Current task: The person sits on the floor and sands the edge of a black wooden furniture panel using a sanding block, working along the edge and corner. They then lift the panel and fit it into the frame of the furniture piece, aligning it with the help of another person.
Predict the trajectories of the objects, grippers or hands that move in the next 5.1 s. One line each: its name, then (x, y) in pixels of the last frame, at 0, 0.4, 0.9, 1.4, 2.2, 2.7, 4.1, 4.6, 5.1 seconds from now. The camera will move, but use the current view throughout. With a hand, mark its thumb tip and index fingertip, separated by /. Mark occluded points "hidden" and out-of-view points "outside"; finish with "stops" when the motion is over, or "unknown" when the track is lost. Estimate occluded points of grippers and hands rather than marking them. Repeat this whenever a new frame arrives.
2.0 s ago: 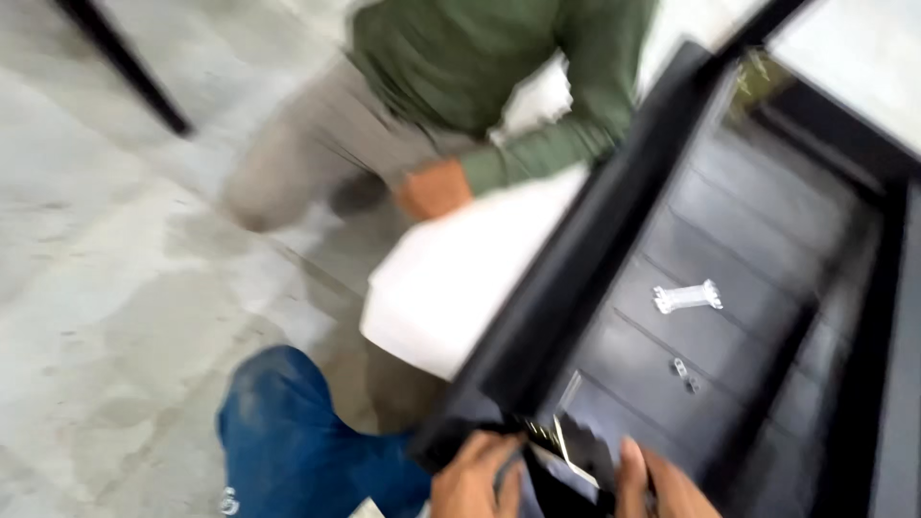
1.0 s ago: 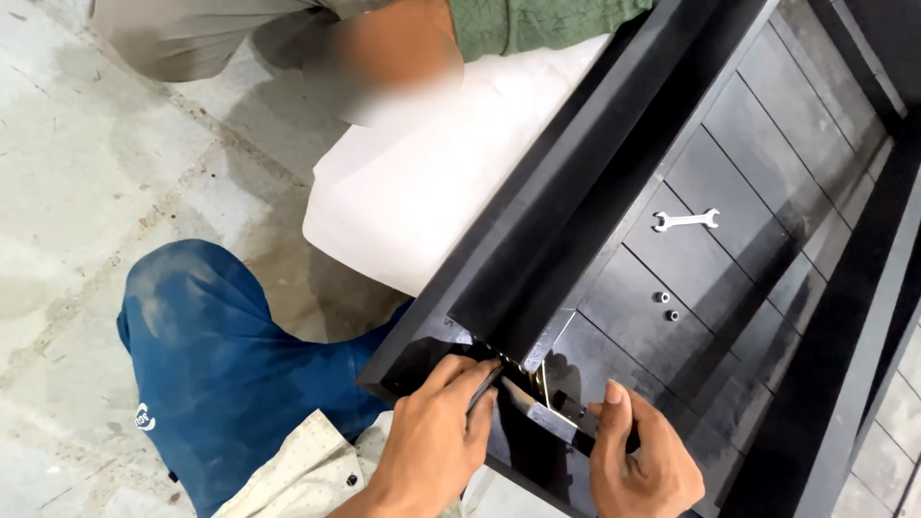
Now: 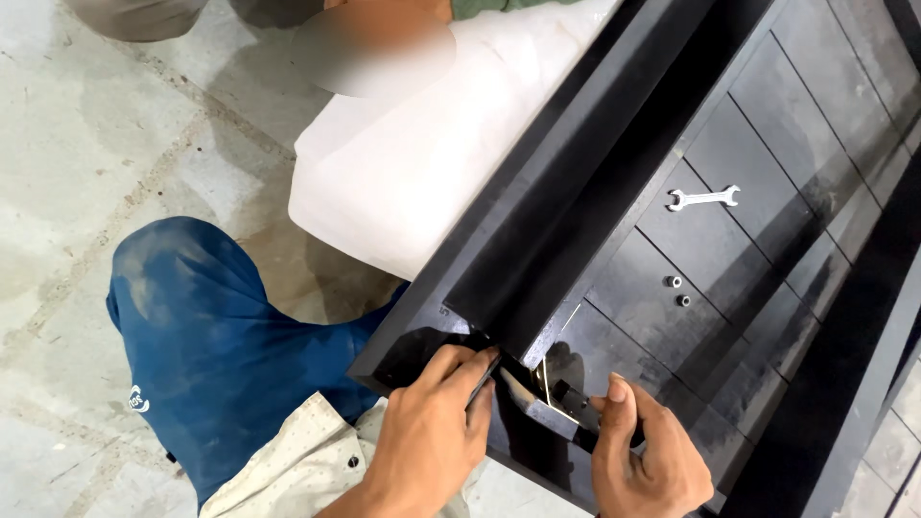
folded dark grey sandpaper: (481, 384) (459, 380) (480, 379) (486, 386) (486, 380) (490, 385) (490, 388) (498, 393) (499, 387)
left hand: (487, 391)/(493, 354) (475, 387)/(473, 341) (490, 386)/(491, 351) (495, 383)/(498, 353) (496, 383)/(500, 352) (499, 384)/(503, 351) (502, 388)/(508, 356) (505, 396)/(509, 361) (508, 392)/(512, 360)
right hand: (614, 380)/(617, 385) (621, 379)/(623, 382) (620, 379)/(623, 383) (624, 376)/(627, 382) (630, 370)/(630, 375) stops

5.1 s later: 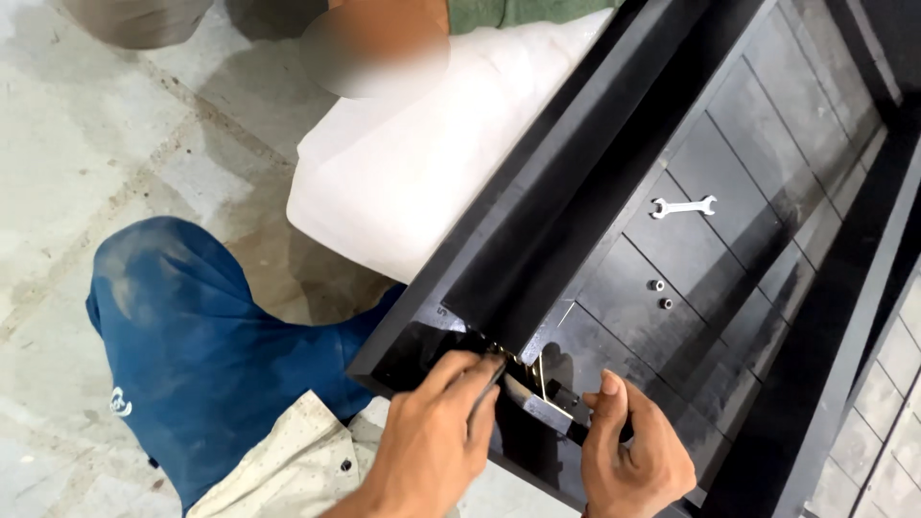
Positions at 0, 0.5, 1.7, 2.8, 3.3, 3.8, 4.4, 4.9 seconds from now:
folded dark grey sandpaper: (485, 391) (465, 387) (407, 397) (470, 417) (478, 410) (476, 415) (470, 408) (472, 402)
left hand: (495, 396)/(498, 363) (483, 391)/(483, 355) (437, 402)/(428, 364) (479, 421)/(487, 379) (484, 415)/(486, 384) (484, 415)/(488, 385) (479, 409)/(481, 379) (478, 412)/(480, 380)
right hand: (613, 372)/(611, 376) (617, 372)/(616, 376) (675, 392)/(667, 400) (642, 411)/(634, 417) (632, 410)/(626, 418) (640, 408)/(632, 411) stops

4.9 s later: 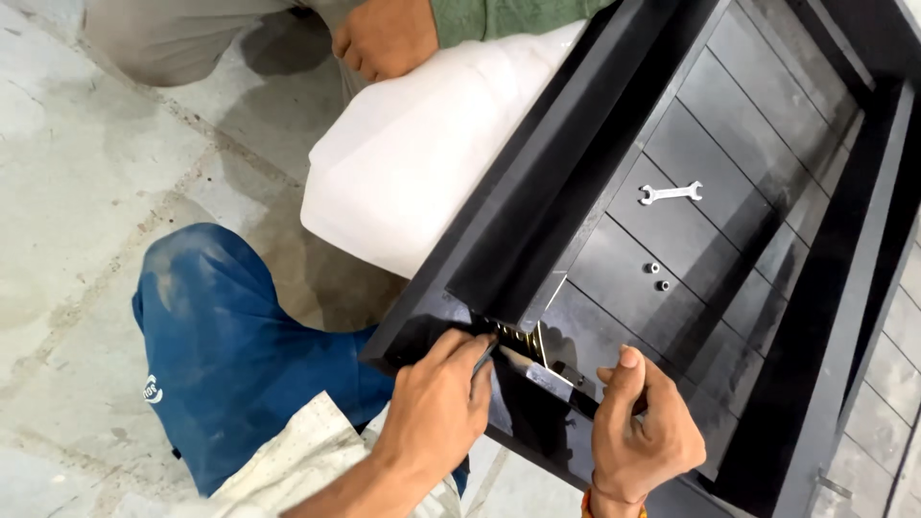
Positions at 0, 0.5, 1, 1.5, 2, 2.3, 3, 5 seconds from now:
folded dark grey sandpaper: (482, 361) (484, 355) (454, 371) (461, 362) (479, 356) (479, 353) (474, 351) hidden
left hand: (487, 369)/(489, 342) (489, 368)/(492, 340) (472, 370)/(473, 339) (472, 369)/(471, 330) (483, 360)/(481, 335) stops

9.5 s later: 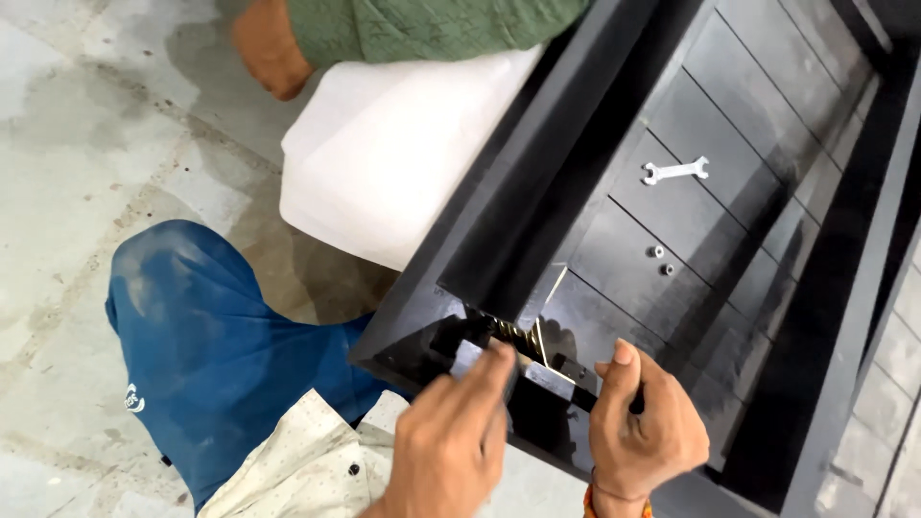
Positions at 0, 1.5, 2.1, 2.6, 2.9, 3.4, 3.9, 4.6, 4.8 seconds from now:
folded dark grey sandpaper: (508, 386) (512, 417) (507, 419) (495, 405) (497, 397) (428, 366) (465, 370) (470, 371) (477, 375)
left hand: (492, 397)/(497, 341) (514, 409)/(525, 365) (508, 409)/(515, 365) (487, 401)/(489, 354) (487, 401)/(488, 349) (441, 366)/(433, 319) (461, 384)/(467, 331) (469, 373)/(475, 333) (480, 380)/(483, 334)
right hand: (629, 338)/(625, 346) (643, 361)/(649, 374) (631, 359)/(629, 369) (617, 345)/(617, 356) (615, 339)/(615, 351) (619, 338)/(616, 349) (614, 336)/(614, 339) (615, 330)/(612, 335) (613, 326)/(612, 333)

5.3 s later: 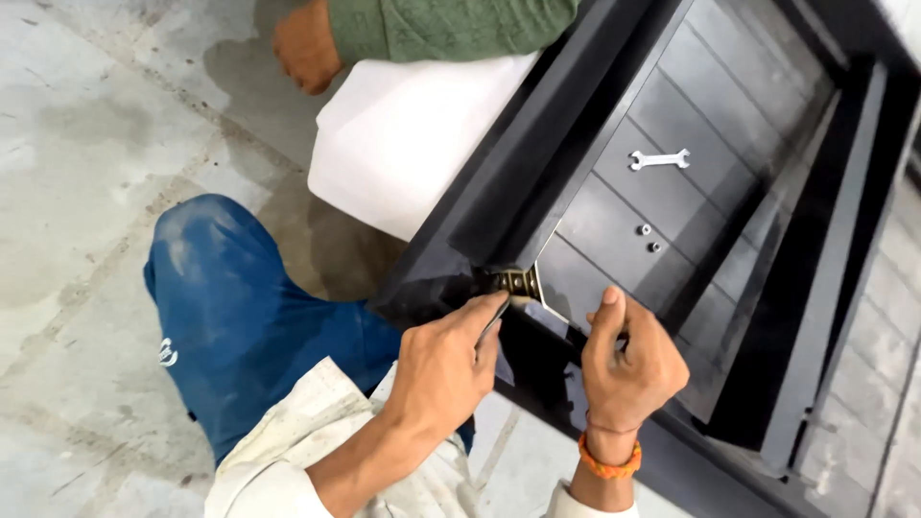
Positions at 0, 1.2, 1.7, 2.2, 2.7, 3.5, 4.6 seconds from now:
left hand: (491, 324)/(496, 293) (497, 342)/(501, 304) (483, 334)/(487, 303) (482, 337)/(488, 302) (476, 336)/(478, 302) (471, 334)/(478, 296) (477, 331)/(478, 294)
right hand: (614, 286)/(610, 296) (618, 293)/(617, 305) (613, 291)/(608, 303) (602, 294)/(599, 304) (598, 287)/(597, 303) (602, 287)/(599, 294) (595, 285)/(593, 296)

